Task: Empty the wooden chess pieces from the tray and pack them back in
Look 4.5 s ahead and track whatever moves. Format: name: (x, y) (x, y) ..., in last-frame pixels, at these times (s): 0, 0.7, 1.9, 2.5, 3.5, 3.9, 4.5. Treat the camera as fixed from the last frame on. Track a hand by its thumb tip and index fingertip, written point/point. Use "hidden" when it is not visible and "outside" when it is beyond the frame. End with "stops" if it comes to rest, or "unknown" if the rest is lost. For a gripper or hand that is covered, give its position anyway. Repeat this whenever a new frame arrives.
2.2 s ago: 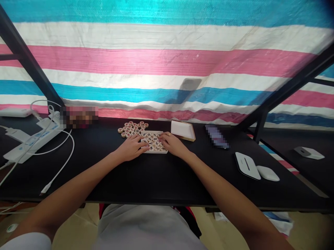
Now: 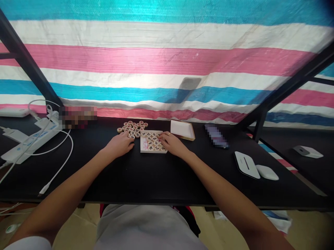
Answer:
left hand: (133, 145)/(133, 143) (136, 147)/(135, 145) (148, 149)/(150, 141) (149, 149)/(152, 141) (149, 150)/(149, 145) (148, 149)/(148, 147) (145, 146)/(146, 145)

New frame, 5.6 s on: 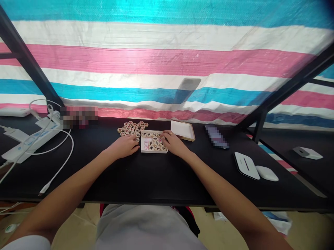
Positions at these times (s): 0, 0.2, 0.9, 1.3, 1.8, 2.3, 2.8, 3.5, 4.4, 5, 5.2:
round wooden chess piece: hidden hidden hidden hidden hidden (149, 146) (147, 145) (143, 142) (137, 143) (136, 143) hidden
left hand: (139, 147)/(135, 148) (139, 147)/(135, 147) (145, 150)/(147, 147) (148, 157)/(153, 151) (148, 154)/(151, 147) (150, 156)/(153, 149) (149, 155)/(151, 149) (148, 153)/(151, 145) (140, 148)/(141, 145) (137, 148)/(138, 149) (136, 147)/(138, 145)

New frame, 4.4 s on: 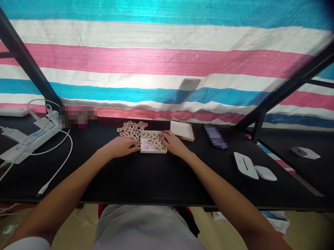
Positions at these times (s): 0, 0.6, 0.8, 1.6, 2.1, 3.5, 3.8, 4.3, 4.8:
left hand: (140, 148)/(141, 145) (137, 149)/(137, 149) (136, 147)/(137, 145) (146, 147)/(146, 143) (151, 156)/(153, 147) (143, 148)/(139, 141) (142, 151)/(137, 144) (143, 150)/(138, 143) (145, 150)/(137, 148)

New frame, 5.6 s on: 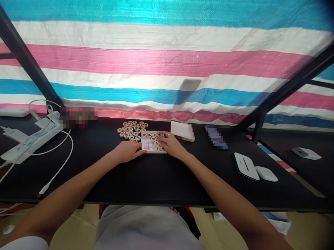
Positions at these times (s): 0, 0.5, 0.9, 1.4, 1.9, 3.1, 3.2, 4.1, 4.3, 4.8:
round wooden chess piece: hidden hidden hidden hidden (149, 147) (145, 145) (143, 144) (137, 142) stops
left hand: (145, 151)/(139, 151) (145, 151)/(139, 151) (145, 151)/(139, 151) (147, 148)/(141, 149) (151, 156)/(153, 148) (150, 155)/(152, 147) (148, 154)/(151, 145) (142, 148)/(141, 144) (143, 152)/(141, 147) (140, 152)/(140, 148)

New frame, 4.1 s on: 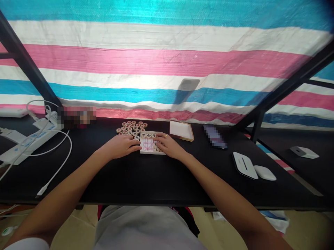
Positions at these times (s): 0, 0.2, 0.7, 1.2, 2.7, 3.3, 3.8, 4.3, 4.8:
left hand: (140, 148)/(140, 144) (141, 152)/(140, 147) (139, 152)/(138, 148) (135, 151)/(135, 149) (138, 145)/(135, 147) (141, 147)/(137, 149) (142, 147)/(140, 146) (149, 159)/(152, 150) (148, 156)/(148, 151)
right hand: (157, 143)/(152, 140) (156, 143)/(152, 140) (157, 143)/(153, 140) (157, 143)/(157, 135) (158, 141)/(157, 137) (159, 140)/(157, 140) (165, 144)/(154, 144) (164, 145)/(153, 147) (163, 144)/(152, 143)

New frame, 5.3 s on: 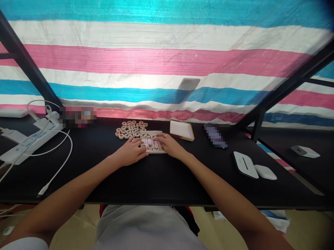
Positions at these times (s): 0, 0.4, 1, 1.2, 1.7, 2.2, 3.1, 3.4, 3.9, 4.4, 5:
round wooden chess piece: hidden hidden (143, 144) (142, 144) (142, 143) (142, 143) (141, 142) (132, 139) stops
left hand: (147, 154)/(144, 152) (147, 155)/(149, 149) (149, 154)/(149, 150) (147, 152)/(147, 149) (147, 151)/(146, 149) (145, 152)/(146, 150) (143, 150)/(145, 148) (134, 144)/(132, 147) (133, 151)/(131, 153) (128, 147)/(131, 145) (132, 149)/(126, 152)

